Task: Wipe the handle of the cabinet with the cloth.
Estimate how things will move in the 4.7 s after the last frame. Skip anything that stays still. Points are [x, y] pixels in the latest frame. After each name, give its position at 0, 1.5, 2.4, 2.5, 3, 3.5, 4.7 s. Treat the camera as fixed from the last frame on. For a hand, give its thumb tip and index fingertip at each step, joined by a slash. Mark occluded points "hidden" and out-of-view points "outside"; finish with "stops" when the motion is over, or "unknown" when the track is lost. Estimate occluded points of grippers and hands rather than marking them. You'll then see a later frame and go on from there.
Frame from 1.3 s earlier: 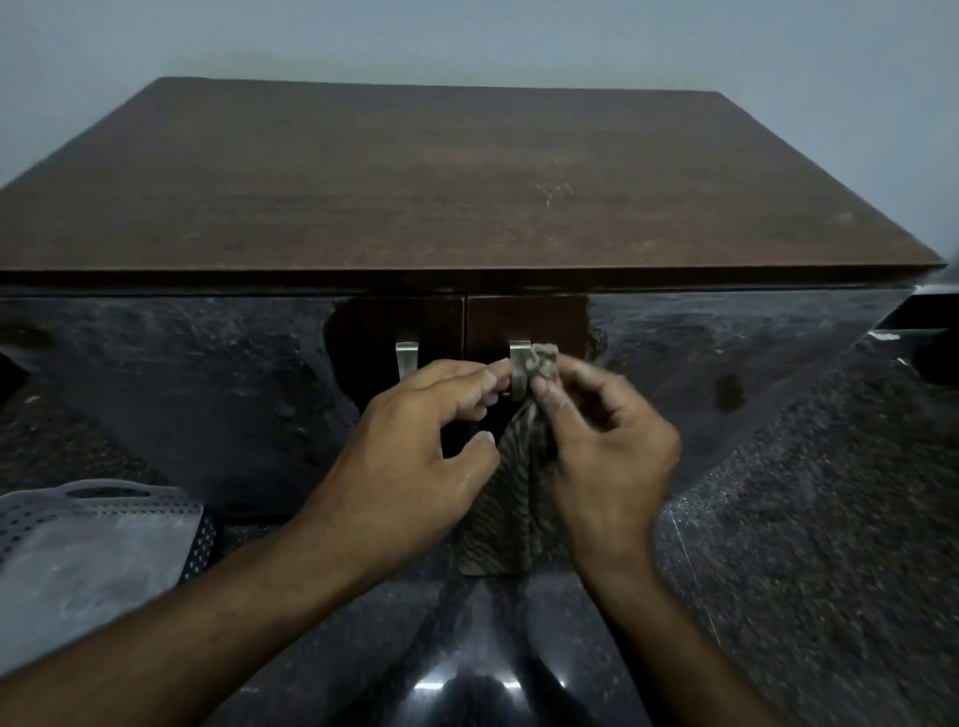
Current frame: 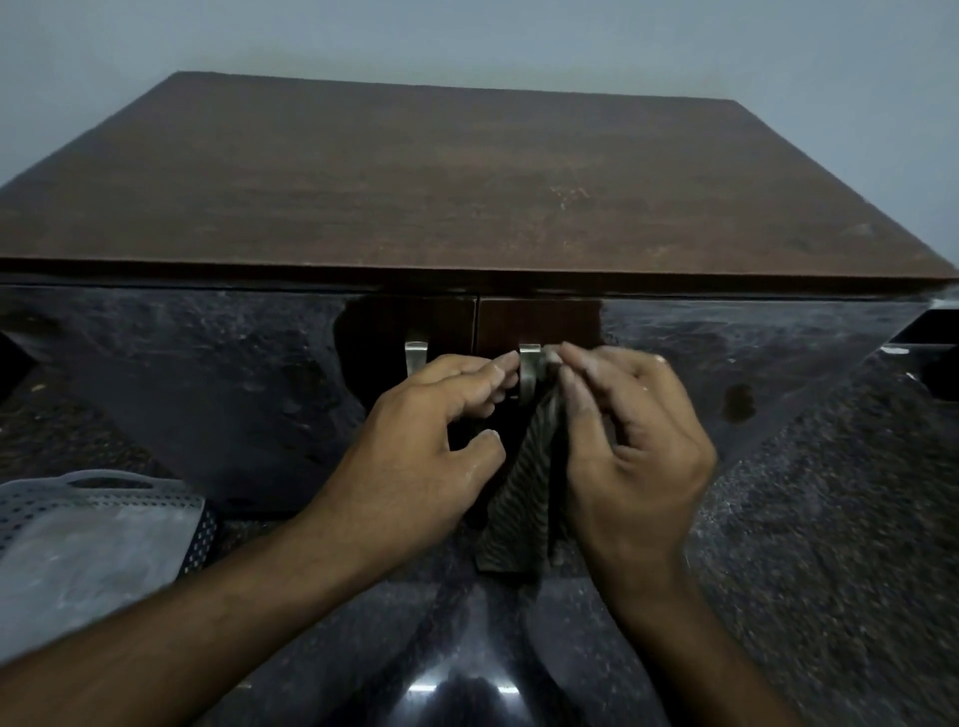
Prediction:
checked cloth: [529, 472] [506, 496] [484, 474] [463, 474] [412, 480] [419, 503] [388, 441]
left hand: [497, 432]/[520, 354] [483, 457]/[523, 379] [468, 434]/[504, 394] [407, 427]/[453, 416] [349, 395]/[387, 357] [382, 425]/[406, 387] [336, 486]/[355, 431]
right hand: [580, 373]/[577, 349] [537, 427]/[537, 417] [505, 419]/[511, 397] [475, 402]/[480, 377] [438, 393]/[439, 374] [426, 430]/[426, 411] [409, 479]/[405, 423]

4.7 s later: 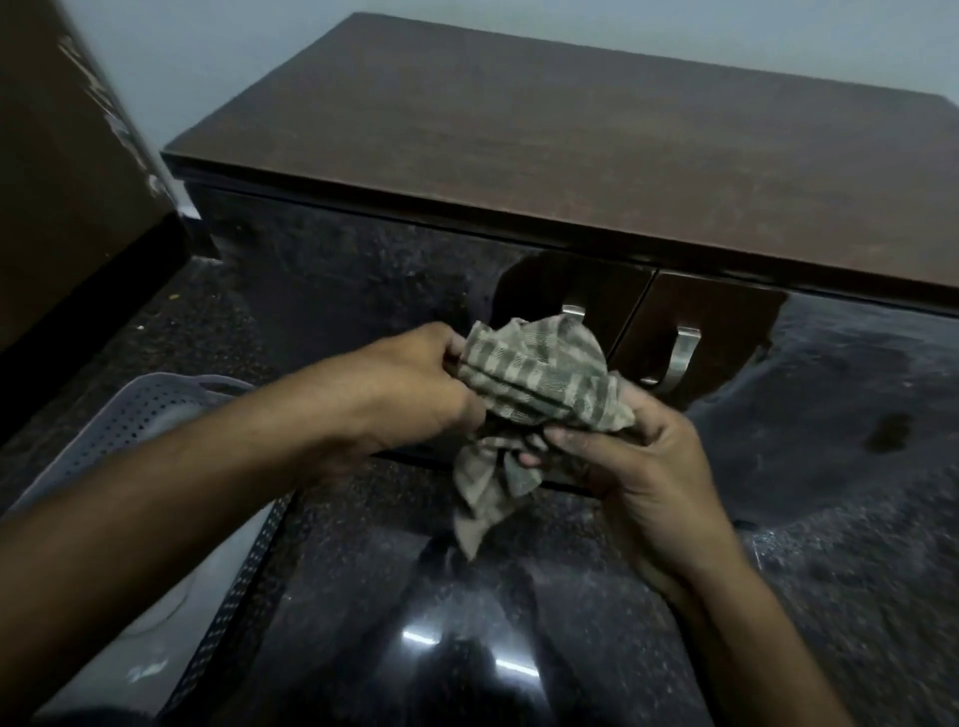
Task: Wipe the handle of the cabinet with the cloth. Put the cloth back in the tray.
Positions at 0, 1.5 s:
checked cloth: [532, 397] [190, 497]
left hand: [483, 429]/[498, 382] [159, 468]/[147, 478]
right hand: [550, 437]/[545, 383] [215, 475]/[194, 460]

